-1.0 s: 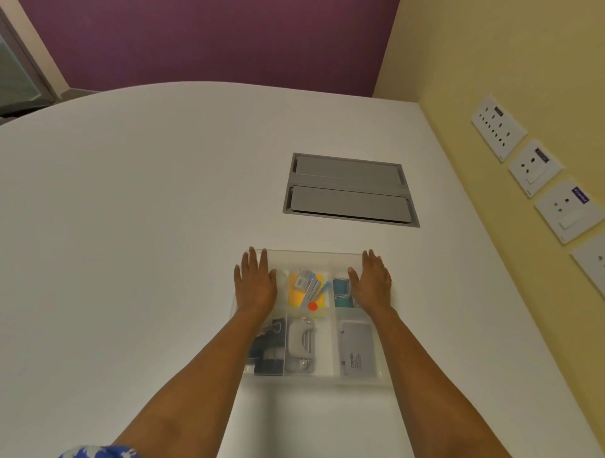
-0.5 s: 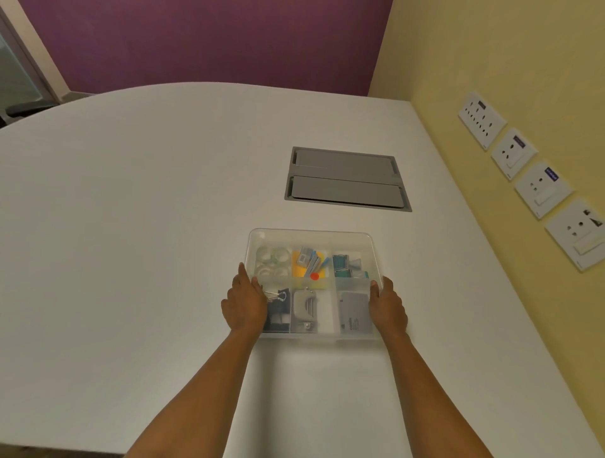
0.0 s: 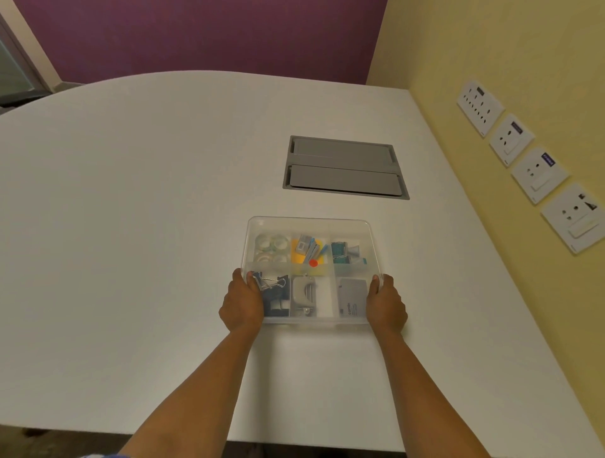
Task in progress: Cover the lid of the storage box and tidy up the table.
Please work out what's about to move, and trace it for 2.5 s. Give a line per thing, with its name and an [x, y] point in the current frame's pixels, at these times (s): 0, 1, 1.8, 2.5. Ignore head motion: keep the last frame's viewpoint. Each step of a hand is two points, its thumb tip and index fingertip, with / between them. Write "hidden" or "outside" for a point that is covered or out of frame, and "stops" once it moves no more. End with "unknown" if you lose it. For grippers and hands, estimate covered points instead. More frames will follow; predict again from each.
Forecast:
left hand: [249, 272]/[240, 272] [253, 288]/[238, 284] [313, 312]/[282, 271] [306, 291]/[290, 263]
right hand: [378, 277]/[385, 277] [380, 295]/[383, 296] [320, 313]/[340, 274] [321, 291]/[338, 265]

